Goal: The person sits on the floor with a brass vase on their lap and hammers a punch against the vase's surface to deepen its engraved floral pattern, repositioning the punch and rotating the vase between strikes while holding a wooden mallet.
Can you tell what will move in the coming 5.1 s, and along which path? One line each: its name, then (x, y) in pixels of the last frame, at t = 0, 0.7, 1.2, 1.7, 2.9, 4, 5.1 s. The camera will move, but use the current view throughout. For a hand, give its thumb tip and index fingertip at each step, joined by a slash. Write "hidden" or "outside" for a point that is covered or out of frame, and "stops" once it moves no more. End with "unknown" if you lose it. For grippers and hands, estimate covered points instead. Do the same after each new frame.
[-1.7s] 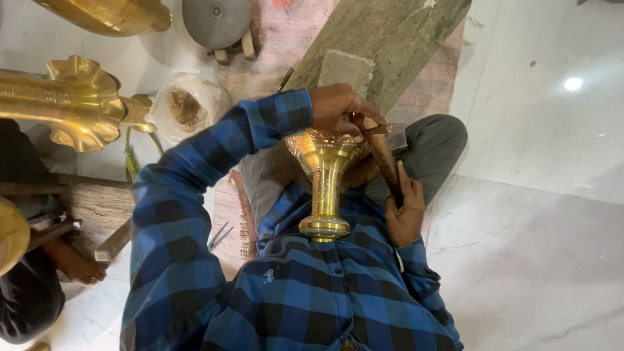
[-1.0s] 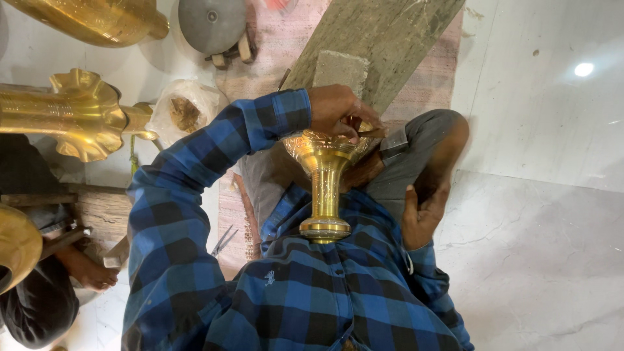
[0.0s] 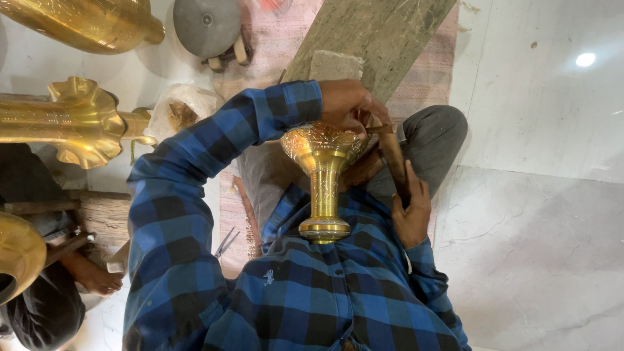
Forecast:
flat wooden mallet: (396, 166) (409, 116) (418, 108) (350, 106) (398, 112) (367, 122) (380, 133)
small metal punch: (377, 130) (318, 124) (320, 126) hidden hidden hidden hidden
left hand: (362, 134)/(390, 124) (333, 127)/(324, 122) (330, 129)/(323, 116) (331, 131)/(325, 124) (333, 132)/(325, 124) (336, 134)/(330, 128) (339, 136)/(334, 127)
right hand: (397, 197)/(409, 161) (433, 153)/(435, 118) (440, 116)/(405, 95) (412, 110)/(373, 88) (421, 121)/(380, 107) (420, 119)/(383, 102) (432, 136)/(396, 121)

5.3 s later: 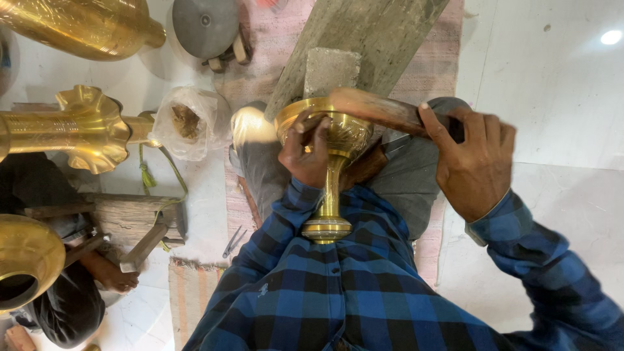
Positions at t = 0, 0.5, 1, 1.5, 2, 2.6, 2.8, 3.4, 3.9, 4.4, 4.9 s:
flat wooden mallet: (405, 117) (401, 135) (426, 111) (436, 109) (425, 117) (397, 93) (422, 80) (379, 57) (390, 55) (399, 96) (410, 78)
small metal punch: (311, 124) (359, 98) (368, 100) (371, 102) (370, 98) (319, 97) (319, 96) (321, 99) (310, 98) (348, 104) (350, 107)
left hand: (324, 121)/(314, 111) (355, 116)/(366, 81) (358, 121)/(372, 86) (359, 120)/(375, 90) (366, 111)/(380, 88) (329, 112)/(315, 87) (330, 110)/(316, 83) (332, 111)/(320, 88) (321, 107)/(306, 84) (346, 121)/(346, 89) (345, 125)/(352, 98)
right hand: (449, 135)/(426, 109) (419, 167)/(418, 132) (436, 152)/(444, 110) (439, 149)/(453, 109) (443, 158)/(448, 118) (442, 123)/(416, 87) (455, 95)/(420, 69) (422, 59)/(370, 43) (441, 81)/(418, 42) (434, 127)/(419, 89) (442, 108)/(433, 64)

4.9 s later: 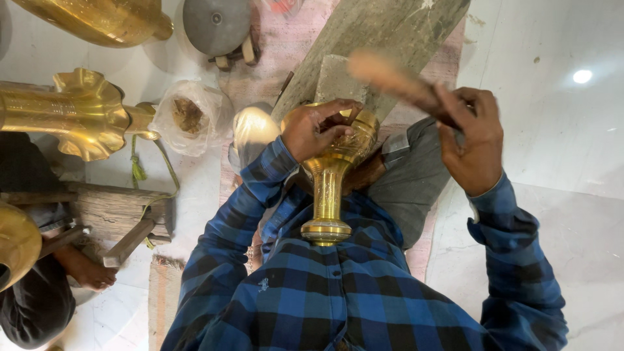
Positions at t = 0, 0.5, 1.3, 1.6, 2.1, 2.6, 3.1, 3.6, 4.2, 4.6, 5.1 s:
flat wooden mallet: (414, 92) (402, 107) (405, 110) (396, 146) (394, 176) (427, 196) (410, 179) (394, 164) (398, 166) (414, 163) (417, 153)
small metal punch: (353, 115) (351, 117) (349, 113) (357, 127) (370, 148) (369, 155) (370, 154) (364, 132) (365, 135) (362, 134) (363, 130)
left hand: (347, 132)/(356, 106) (347, 130)/(353, 103) (348, 125)/(356, 104) (349, 129)/(369, 104) (349, 147)/(377, 145) (349, 152)/(373, 155) (350, 151)/(373, 154) (347, 136)/(372, 125) (349, 137)/(377, 133) (348, 138)/(374, 130) (347, 134)/(370, 121)
right hand: (442, 123)/(438, 80) (445, 131)/(417, 101) (447, 144)/(434, 109) (406, 179)/(414, 146) (399, 201)/(406, 169) (415, 198)/(439, 189) (406, 201)/(410, 181) (397, 198)/(412, 168) (415, 201)/(419, 169) (422, 198)/(435, 170) (424, 193)/(438, 160)

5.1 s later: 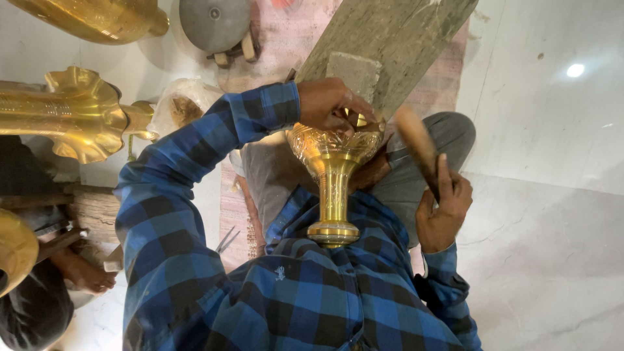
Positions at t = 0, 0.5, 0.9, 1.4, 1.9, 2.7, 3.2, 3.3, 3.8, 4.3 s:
flat wooden mallet: (422, 151) (461, 169) (445, 161) (465, 163) (470, 167) (427, 150) (465, 155) (451, 162) (422, 150) (470, 161)
right hand: (429, 191)/(443, 158) (423, 189)/(465, 170) (425, 186)/(453, 163) (431, 190)/(465, 171) (438, 183)/(475, 164) (430, 188)/(446, 159) (433, 186)/(471, 168) (429, 183)/(460, 161) (427, 184)/(437, 154) (441, 177)/(473, 155)

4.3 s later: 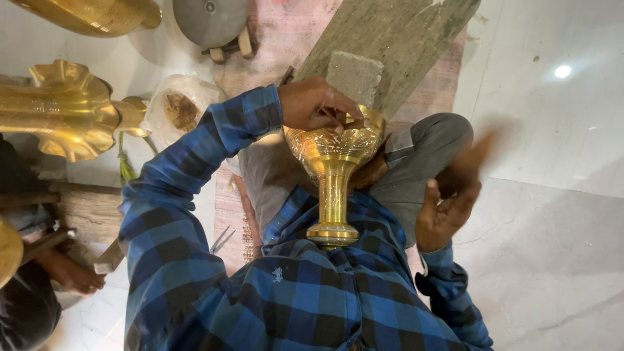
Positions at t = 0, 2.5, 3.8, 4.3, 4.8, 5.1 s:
flat wooden mallet: (466, 164) (396, 162) (394, 161) (414, 151) (392, 153) (412, 168)
small metal punch: (355, 125) hidden hidden (302, 123) (298, 109) (282, 108)
left hand: (340, 129)/(362, 116) outside (189, 350)/(212, 322) (302, 133)/(301, 117) (306, 126)/(296, 99) (296, 123)/(288, 108)
right hand: (438, 179)/(470, 158) (385, 191)/(399, 169) (386, 187)/(398, 165) (404, 187)/(424, 162) (396, 185)/(408, 157) (384, 189)/(389, 181)

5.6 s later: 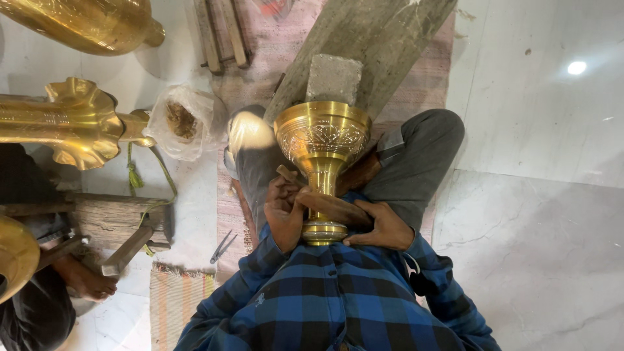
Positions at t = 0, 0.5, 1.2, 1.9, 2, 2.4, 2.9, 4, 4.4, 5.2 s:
flat wooden mallet: (336, 210) (332, 210) (408, 153) (403, 155) (431, 144) (409, 130) (436, 150) (419, 164) (430, 160) (439, 171)
small metal punch: (291, 176) (280, 175) (328, 104) (363, 117) (365, 117) (360, 110) (364, 117) (370, 135) (371, 124) (373, 136)
left hand: (305, 191)/(294, 174) (296, 184)/(284, 169) (329, 124)/(327, 108) (348, 129)/(372, 107) (348, 130)/(371, 107) (350, 128)/(360, 110) (350, 131)/(368, 108) (351, 140)/(369, 130) (356, 135)/(373, 123) (354, 142)/(375, 134)
right hand: (346, 245)/(348, 217) (339, 237)/(349, 219) (395, 189)/(411, 163) (417, 188)/(423, 153) (424, 179)/(443, 144) (424, 165)/(425, 127) (428, 165)/(435, 138) (414, 193)/(435, 165) (412, 189)/(440, 161) (417, 192)/(439, 172)

